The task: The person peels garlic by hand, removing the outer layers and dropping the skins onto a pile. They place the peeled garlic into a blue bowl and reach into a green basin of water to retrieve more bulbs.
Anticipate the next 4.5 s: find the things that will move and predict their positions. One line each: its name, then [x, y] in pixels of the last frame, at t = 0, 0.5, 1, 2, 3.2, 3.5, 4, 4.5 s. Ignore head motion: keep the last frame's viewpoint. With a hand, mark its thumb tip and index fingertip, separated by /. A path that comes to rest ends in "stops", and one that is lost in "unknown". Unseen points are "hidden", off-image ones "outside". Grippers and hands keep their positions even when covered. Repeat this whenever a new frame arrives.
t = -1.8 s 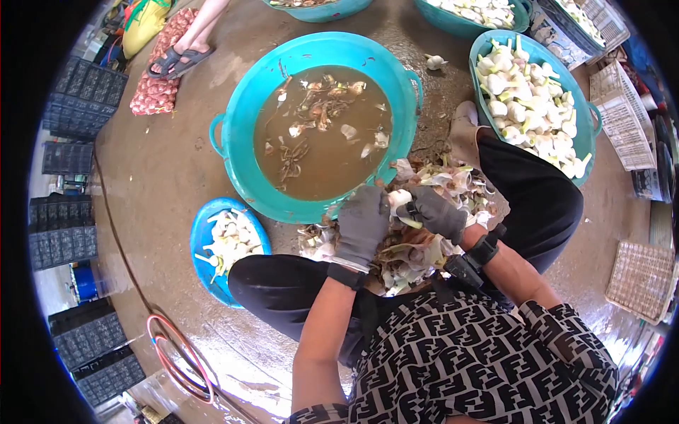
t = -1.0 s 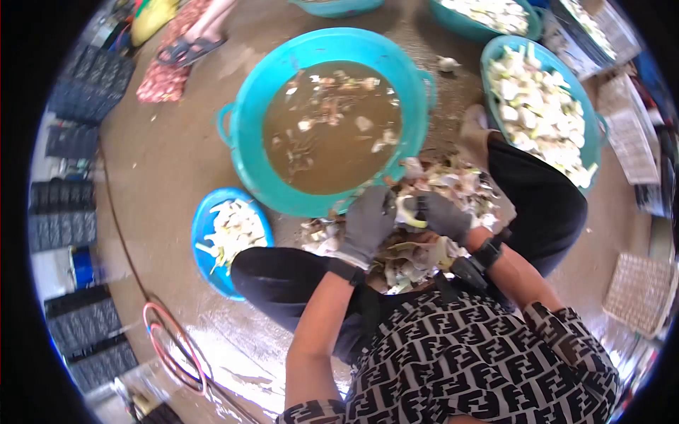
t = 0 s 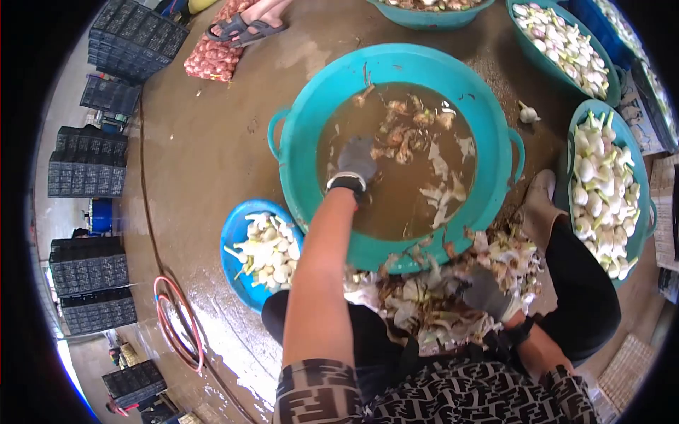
garlic bulb with stem: hidden [403, 215] [449, 277] [439, 277] [278, 260] hidden hidden hidden
left hand: [376, 160]/[369, 144] [410, 228]/[399, 209] [452, 287]/[446, 261] [435, 282]/[442, 271] [258, 260]/[258, 249] [238, 272]/[239, 269] [268, 262]/[263, 255] [266, 275]/[265, 271]
right hand: [451, 284]/[448, 274] [458, 247]/[451, 240] [464, 272]/[457, 263] [464, 298]/[460, 286] [481, 315]/[481, 298] [434, 306]/[433, 296] [474, 294]/[475, 288] [442, 289]/[437, 280]

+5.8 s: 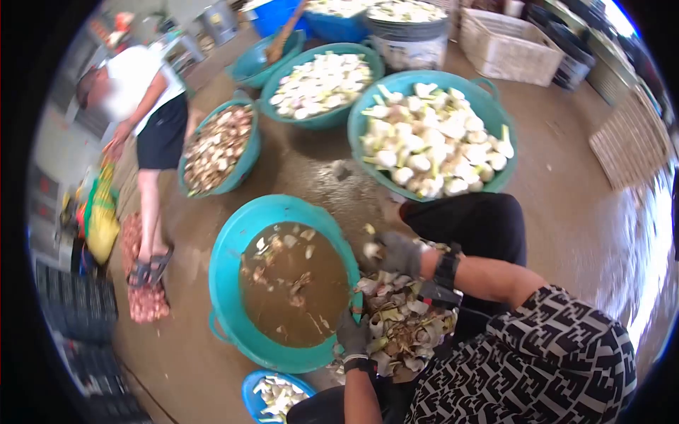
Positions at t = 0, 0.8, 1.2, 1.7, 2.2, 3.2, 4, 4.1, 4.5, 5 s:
small garlic bulb: hidden [484, 204] [494, 219] [505, 237] [521, 217] [338, 301] [333, 315] [336, 317] [351, 323] [354, 325]
left hand: [366, 318]/[351, 310] [369, 315]/[353, 308] [366, 319]/[352, 312] [390, 294]/[379, 289] [387, 305]/[382, 299] [304, 310]/[294, 305] [335, 322]/[332, 311] [331, 323]/[325, 315] [350, 330]/[344, 330] [350, 331]/[348, 333]
right hand: [368, 256]/[371, 248] [504, 240]/[507, 236] [476, 203]/[479, 193] [514, 232]/[511, 231] [530, 209]/[524, 207] [356, 306]/[345, 300] [345, 315]/[332, 311] [346, 318]/[333, 312] [356, 324]/[347, 312] [360, 323]/[350, 318]

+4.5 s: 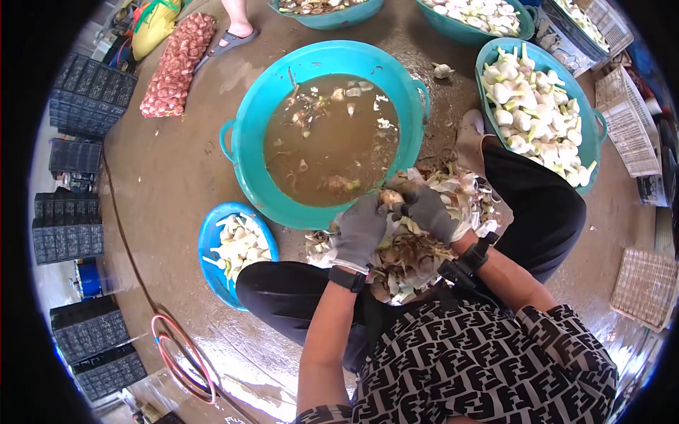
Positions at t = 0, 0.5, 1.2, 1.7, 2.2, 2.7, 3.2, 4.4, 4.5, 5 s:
small garlic bulb: [392, 198] [397, 202] [410, 203] [397, 206] [403, 206] [418, 180] hidden hidden hidden hidden
brown-skinned garlic bulb: [337, 183] [337, 183] [337, 183] [337, 183] [337, 183] [337, 183] [337, 183] [393, 207] stops
left hand: [385, 204]/[377, 202] [385, 206]/[379, 208] [399, 210]/[394, 204] [385, 208]/[383, 209] [395, 214]/[393, 209] [389, 214]/[385, 182] [303, 207]/[298, 191] [407, 222]/[388, 185] [405, 223]/[387, 189] [380, 207]/[379, 194]
right hand: [394, 204]/[390, 187] [405, 203]/[395, 192] [413, 207]/[411, 198] [408, 213]/[411, 198] [417, 217]/[413, 210] [433, 194]/[421, 192] [399, 203]/[395, 208] [403, 201]/[406, 199] [404, 201]/[406, 198] [405, 201]/[402, 189]

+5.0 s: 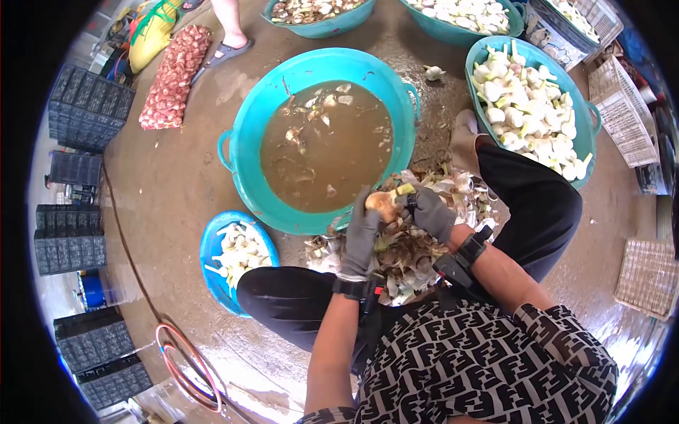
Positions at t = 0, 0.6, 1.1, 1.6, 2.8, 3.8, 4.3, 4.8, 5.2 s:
brown-skinned garlic bulb: [382, 206] [376, 204] [378, 202] [348, 193] [365, 207] [403, 172] hidden hidden hidden
large garlic bulb with stem: hidden hidden hidden hidden hidden hidden [297, 140] [335, 184] [380, 215]
small peeling knife: hidden hidden hidden hidden hidden hidden [440, 125] [372, 168] hidden
left hand: [373, 208]/[372, 196] [348, 196]/[381, 195] [357, 193]/[377, 192] [327, 191]/[329, 190] [345, 214]/[345, 203] [370, 172]/[369, 164] [311, 159]/[303, 158] [323, 180]/[328, 173] [374, 192]/[373, 164]
right hand: [398, 202]/[394, 190] [400, 208]/[398, 187] [408, 204]/[397, 195] [430, 190]/[423, 183] [439, 191]/[444, 186] [423, 151]/[400, 160] [458, 125]/[439, 125] [378, 187]/[383, 169] [381, 199]/[390, 197]

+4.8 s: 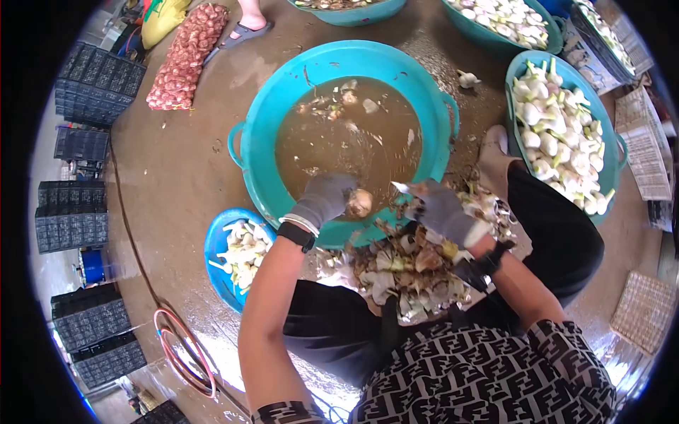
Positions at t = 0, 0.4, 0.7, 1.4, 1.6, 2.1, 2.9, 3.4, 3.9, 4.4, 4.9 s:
large garlic bulb with stem: [360, 201] [407, 243] [414, 230] [409, 232] [406, 221] [409, 229] [371, 215] [413, 232] [430, 226] [424, 246] [421, 248]
left hand: [347, 196]/[353, 188] [407, 223]/[409, 193] [427, 246]/[406, 214] [390, 226]/[402, 212] [389, 220]/[403, 213] [396, 219]/[390, 213] [351, 226]/[350, 208] [400, 239]/[397, 224] [409, 246]/[413, 230] [406, 233]/[403, 229] [412, 227]/[406, 221]
right hand: [407, 211]/[414, 191] [410, 226]/[418, 223] [427, 231]/[431, 233] [425, 228]/[429, 222] [428, 229]/[428, 218] [439, 237]/[436, 231] [459, 242]/[460, 226] [423, 221]/[419, 211] [427, 248]/[421, 211] [426, 261]/[420, 230] [417, 266]/[409, 248]

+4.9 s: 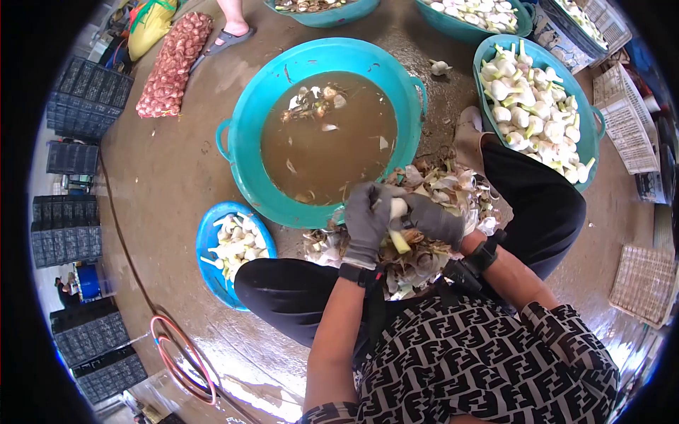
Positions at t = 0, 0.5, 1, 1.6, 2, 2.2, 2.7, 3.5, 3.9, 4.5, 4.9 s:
large garlic bulb with stem: [396, 210] [401, 208] [402, 204] [400, 190] [400, 195] [447, 143] hidden hidden hidden hidden hidden
muddy garlic bulb: hidden hidden hidden hidden hidden hidden hidden [386, 168] [394, 184] [401, 203] [417, 193]
left hand: [386, 191]/[379, 186] [387, 209]/[384, 191] [380, 208]/[379, 199] [363, 190]/[357, 180] [353, 186]/[359, 179] [360, 197]/[354, 188] [317, 119]/[308, 111] [372, 185]/[373, 180] [386, 194]/[374, 192] [392, 211]/[387, 219] [335, 193]/[342, 198]
right hand: [393, 228]/[385, 212] [405, 223]/[396, 201] [403, 221]/[399, 193] [419, 202]/[406, 210] [420, 205]/[412, 209] [469, 155]/[451, 161] [433, 144]/[420, 147] [407, 166]/[387, 161] [401, 192]/[394, 169] [405, 213]/[400, 191] [437, 192]/[411, 181]

